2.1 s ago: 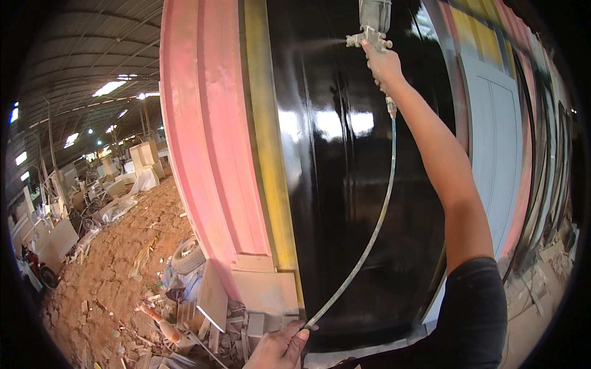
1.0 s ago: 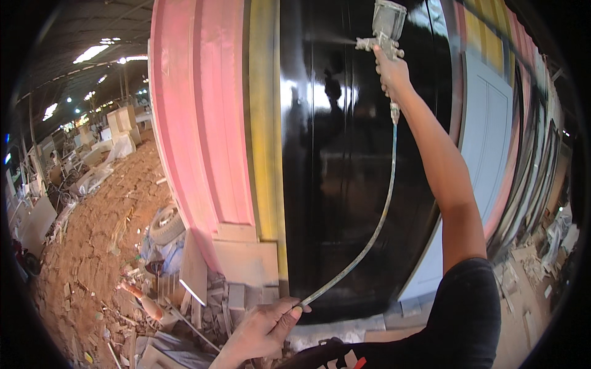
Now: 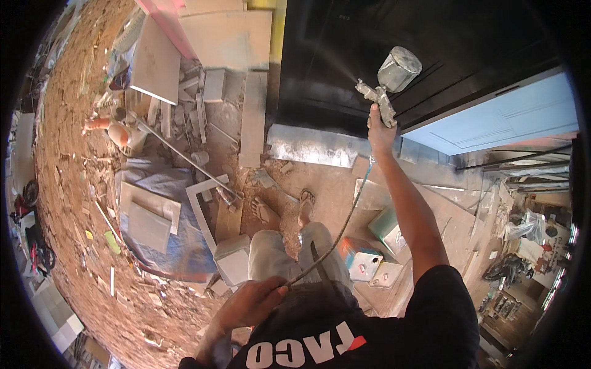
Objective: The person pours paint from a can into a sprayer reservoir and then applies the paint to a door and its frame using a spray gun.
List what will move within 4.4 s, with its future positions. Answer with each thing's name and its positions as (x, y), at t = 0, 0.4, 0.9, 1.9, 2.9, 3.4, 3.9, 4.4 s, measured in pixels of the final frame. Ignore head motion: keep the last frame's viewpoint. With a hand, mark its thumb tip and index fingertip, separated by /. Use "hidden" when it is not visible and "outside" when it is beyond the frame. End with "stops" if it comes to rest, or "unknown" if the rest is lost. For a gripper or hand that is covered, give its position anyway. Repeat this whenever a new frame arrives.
metal spray gun with cup: (388, 88) (348, 114) (335, 125) hidden hidden hidden hidden (474, 10)
paint-stained air hose: (341, 235) (332, 215) (324, 212) (460, 231) hidden hidden hidden (409, 245)
left hand: (283, 291)/(285, 289) (310, 262)/(308, 265) (309, 258)/(309, 259) (232, 330)/(238, 314) unknown
right hand: (373, 104)/(371, 111) (340, 129)/(339, 134) (327, 136)/(329, 138) unknown

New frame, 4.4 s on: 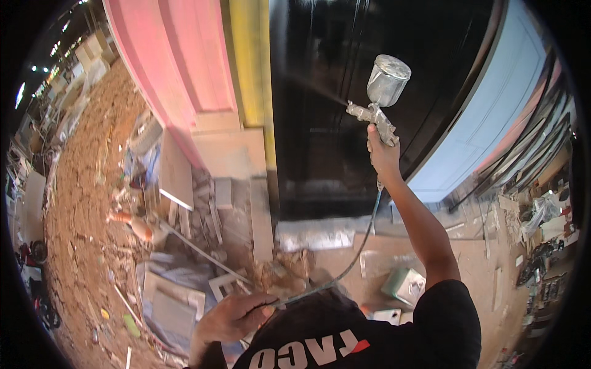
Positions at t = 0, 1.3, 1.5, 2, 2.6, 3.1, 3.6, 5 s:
metal spray gun with cup: (380, 103) (316, 211) (317, 198) (346, 113) outside hidden hidden (346, 66)
paint-stained air hose: (356, 256) (309, 271) (308, 265) (337, 250) (383, 174) (408, 60) outside (314, 274)
left hand: (271, 311)/(274, 302) (298, 296)/(298, 301) (293, 295)/(292, 299) (277, 299)/(283, 298) (288, 278)/(286, 264) (305, 230)/(312, 201) (343, 113)/(345, 63) (236, 331)/(240, 309)
right hand: (370, 125)/(369, 137) (310, 220)/(315, 223) (311, 209)/(314, 213) (337, 132)/(338, 143) outside unknown

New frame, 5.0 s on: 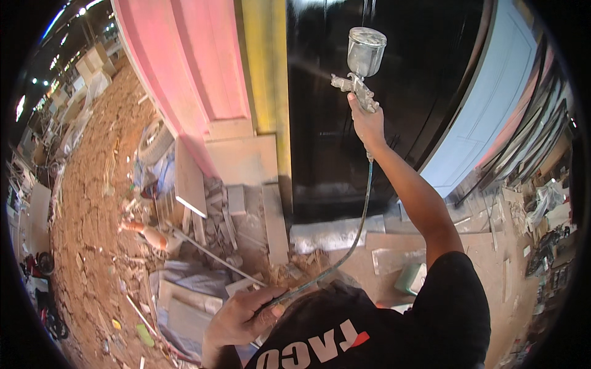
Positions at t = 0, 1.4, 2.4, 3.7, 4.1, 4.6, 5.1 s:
metal spray gun with cup: (359, 75) (319, 210) (382, 1) (419, 171) (381, 200) (379, 208) outside
paint-stained air hose: (352, 249) (319, 269) (337, 217) (375, 296) (382, 319) (370, 293) (361, 353)
left hand: (285, 310)/(285, 291) (310, 291)/(309, 297) (295, 319)/(298, 308) (324, 346)/(325, 340) (353, 358)/(354, 355) (376, 368)/(374, 365) outside
right hand: (349, 97)/(351, 102) (311, 219)/(316, 224) (361, 18)/(364, 22) (407, 195)/(408, 190) (378, 219)/(385, 218) (371, 222)/(365, 213) outside

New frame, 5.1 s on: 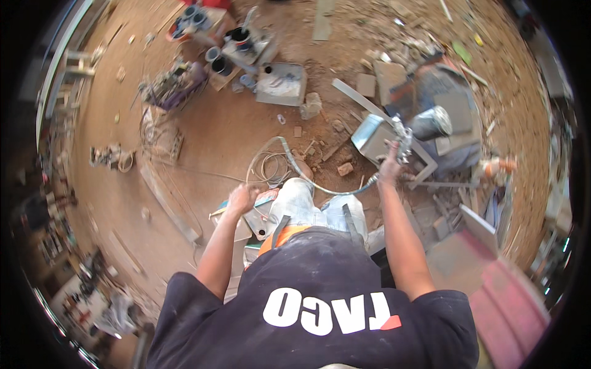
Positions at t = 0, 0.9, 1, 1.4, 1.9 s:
metal spray gun with cup: (413, 135) (282, 72) stops
paint-stained air hose: (317, 186) (282, 148) (279, 149) (277, 144) (277, 144)
left hand: (257, 192)/(255, 190) (266, 226)/(290, 224) (245, 207)/(266, 205) (220, 149)/(215, 160) (185, 136)/(182, 143)
right hand: (397, 141)/(389, 138) (282, 86)/(287, 83) (284, 84)/(289, 78) (201, 72)/(206, 69) (184, 68)/(190, 58)

